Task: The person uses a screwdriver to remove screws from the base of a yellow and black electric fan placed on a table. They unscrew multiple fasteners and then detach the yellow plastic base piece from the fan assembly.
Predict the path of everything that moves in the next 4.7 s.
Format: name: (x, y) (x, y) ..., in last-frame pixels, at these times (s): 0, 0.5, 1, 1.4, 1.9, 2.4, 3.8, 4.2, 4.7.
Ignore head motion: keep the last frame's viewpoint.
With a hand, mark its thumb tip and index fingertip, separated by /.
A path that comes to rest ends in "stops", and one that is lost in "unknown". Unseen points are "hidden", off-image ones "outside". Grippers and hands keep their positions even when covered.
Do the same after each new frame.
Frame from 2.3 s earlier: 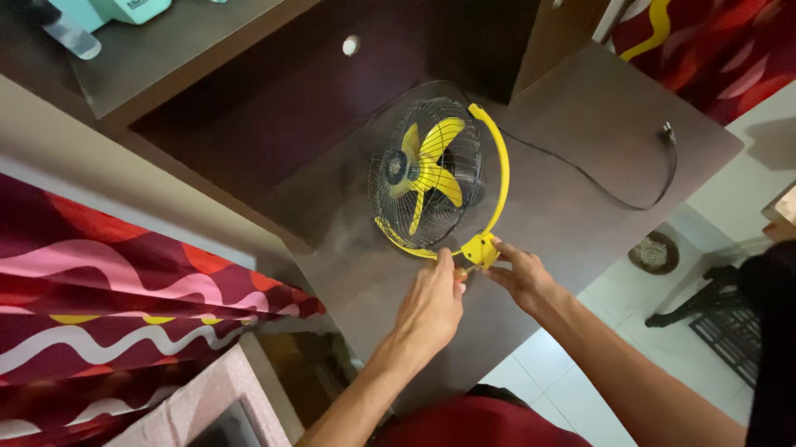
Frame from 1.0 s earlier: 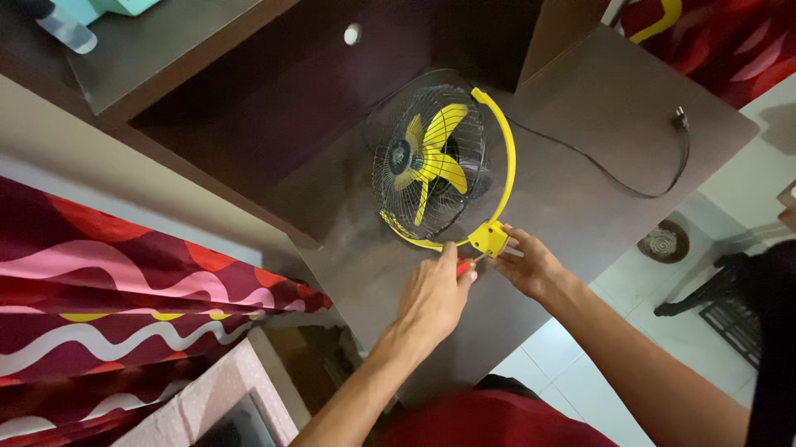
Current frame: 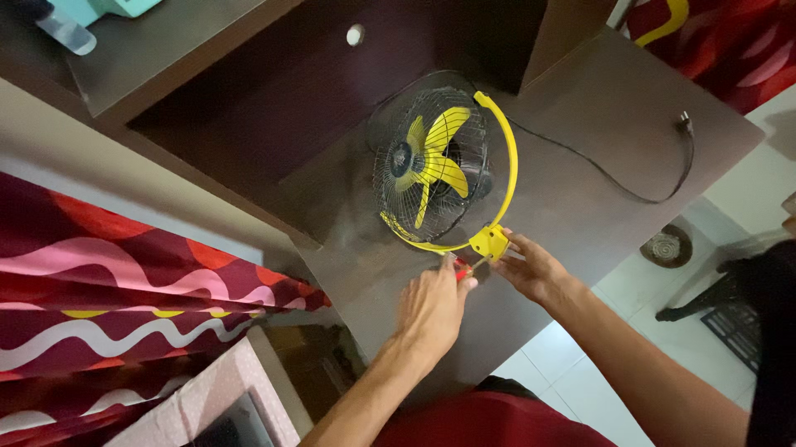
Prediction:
left hand: (472, 279)/(449, 264) (474, 260)/(459, 272) (471, 269)/(450, 269) (463, 280)/(442, 253) (472, 273)/(441, 267) (465, 273)/(444, 281) (468, 270)/(450, 276) (461, 287)/(452, 262) (472, 273)/(457, 300)

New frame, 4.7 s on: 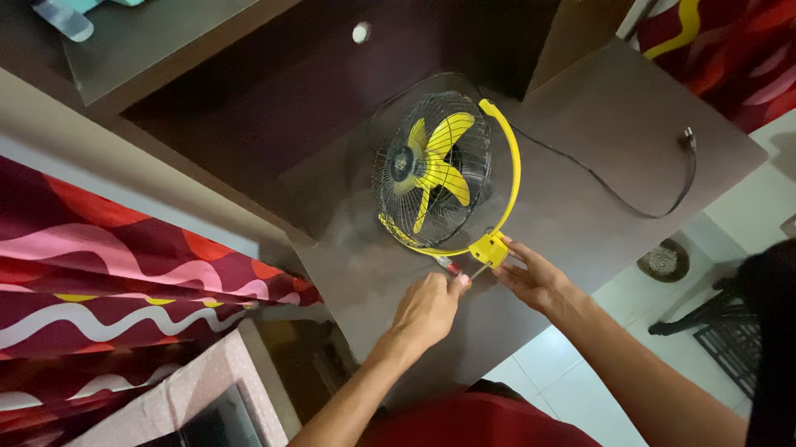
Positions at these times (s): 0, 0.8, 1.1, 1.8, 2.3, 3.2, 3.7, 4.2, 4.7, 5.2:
yellow and black electric fan: (446, 173) (444, 173) (444, 172) (444, 171) (444, 172) (440, 173) (443, 167) (442, 161) (438, 154) (428, 161)
red-handled screwdriver: (466, 282) (465, 281) (463, 281) (462, 282) (465, 283) (466, 277) (461, 279) (463, 262) (475, 246) (477, 244)
left hand: (466, 281)/(450, 306) (460, 286)/(449, 300) (463, 290)/(452, 274) (465, 289)/(455, 277) (459, 297)/(449, 266) (470, 282)/(453, 269) (470, 279)/(450, 286) (473, 264)/(455, 265) (485, 243)/(468, 258) (487, 239)/(472, 257)
right hand: (507, 241)/(500, 248) (506, 240)/(497, 247) (505, 238)/(497, 243) (507, 237)/(500, 246) (507, 237)/(501, 248) (507, 235)/(499, 238) (512, 229)/(509, 240) (510, 215)/(507, 225) (509, 201)/(503, 206) (503, 204)/(498, 209)

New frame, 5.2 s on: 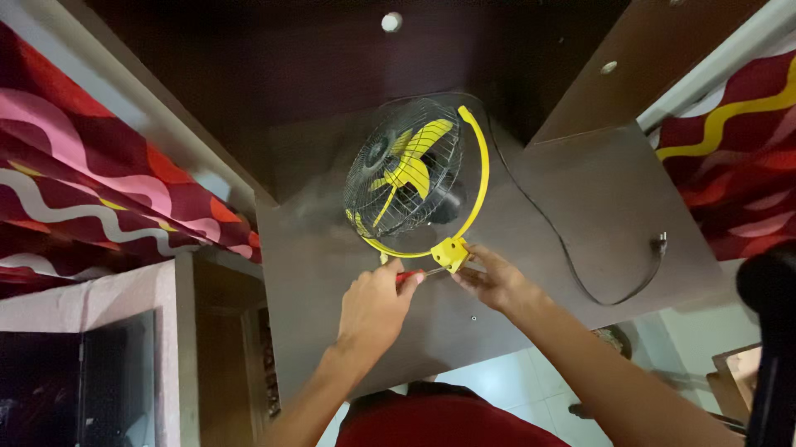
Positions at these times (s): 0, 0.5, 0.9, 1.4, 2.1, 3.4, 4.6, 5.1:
yellow and black electric fan: (417, 178) (414, 178) (415, 174) (425, 176) (461, 181) (490, 173) (478, 173) (479, 170)
red-handled screwdriver: (412, 276) (413, 276) (422, 271) (457, 270) (506, 270) (534, 277) (547, 269) (549, 269)
left hand: (420, 275)/(403, 286) (425, 274)/(406, 285) (434, 271)/(414, 287) (465, 271)/(448, 273) (518, 270)/(499, 266) (531, 268)/(513, 288) (547, 286)/(539, 273) (547, 287)/(540, 260)
right hand: (469, 247)/(464, 250) (468, 246)/(462, 252) (473, 240)/(466, 246) (492, 233)/(482, 235) (536, 236)/(528, 241) (554, 232)/(542, 235) (545, 229)/(534, 229) (546, 229)/(537, 229)

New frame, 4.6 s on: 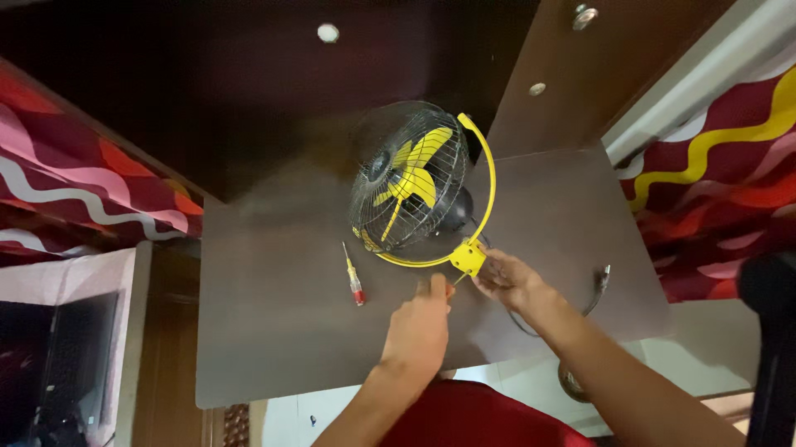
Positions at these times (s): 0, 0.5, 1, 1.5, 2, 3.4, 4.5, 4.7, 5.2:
left hand: (448, 307)/(441, 293) (446, 308)/(441, 280) (461, 294)/(451, 305) (452, 310)/(441, 297) (444, 299)/(436, 301) (441, 293)/(449, 305) (449, 297)/(435, 284) (455, 289)/(438, 298) (443, 306)/(441, 287)

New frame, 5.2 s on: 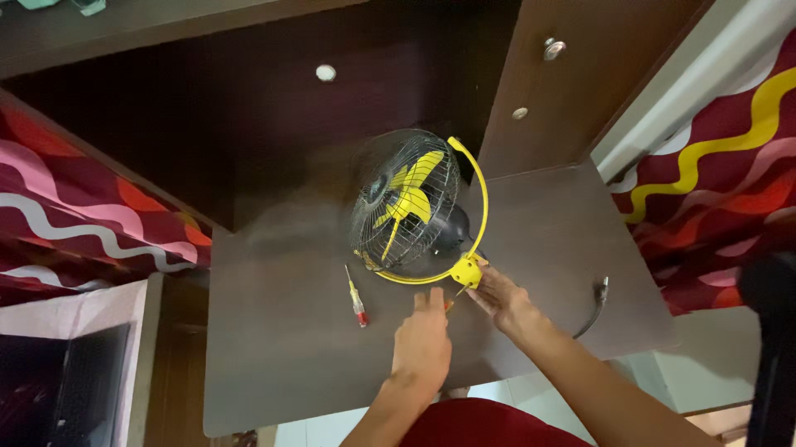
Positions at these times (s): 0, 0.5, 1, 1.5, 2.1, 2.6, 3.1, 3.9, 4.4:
left hand: (442, 324)/(439, 305) (455, 314)/(436, 310) (452, 311)/(437, 326) (448, 318)/(436, 310) (446, 336)/(447, 310) (445, 321)/(431, 296) (449, 300)/(430, 303) (452, 316)/(439, 293) (450, 295)/(429, 301)

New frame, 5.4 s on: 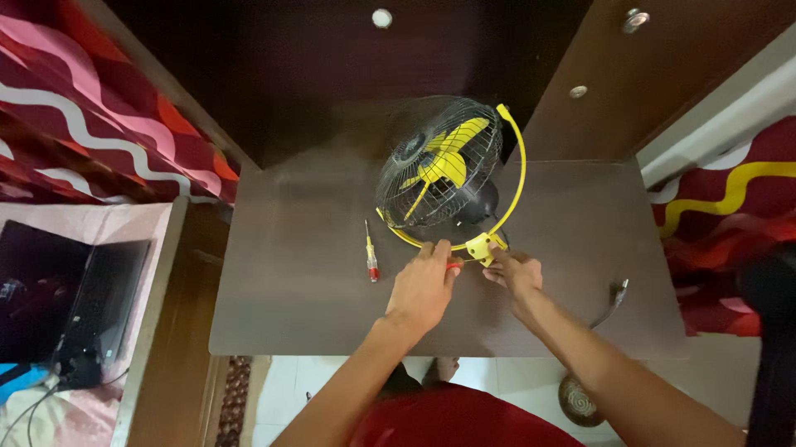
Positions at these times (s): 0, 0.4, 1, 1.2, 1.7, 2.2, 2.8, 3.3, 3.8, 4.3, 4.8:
left hand: (457, 270)/(446, 260) (458, 263)/(437, 271) (460, 254)/(440, 262) (468, 276)/(449, 248) (459, 258)/(439, 262) (459, 261)/(440, 262) (464, 263)/(443, 265) (470, 260)/(444, 276) (466, 262)/(444, 272) (468, 269)/(448, 264) (466, 275)/(448, 253)

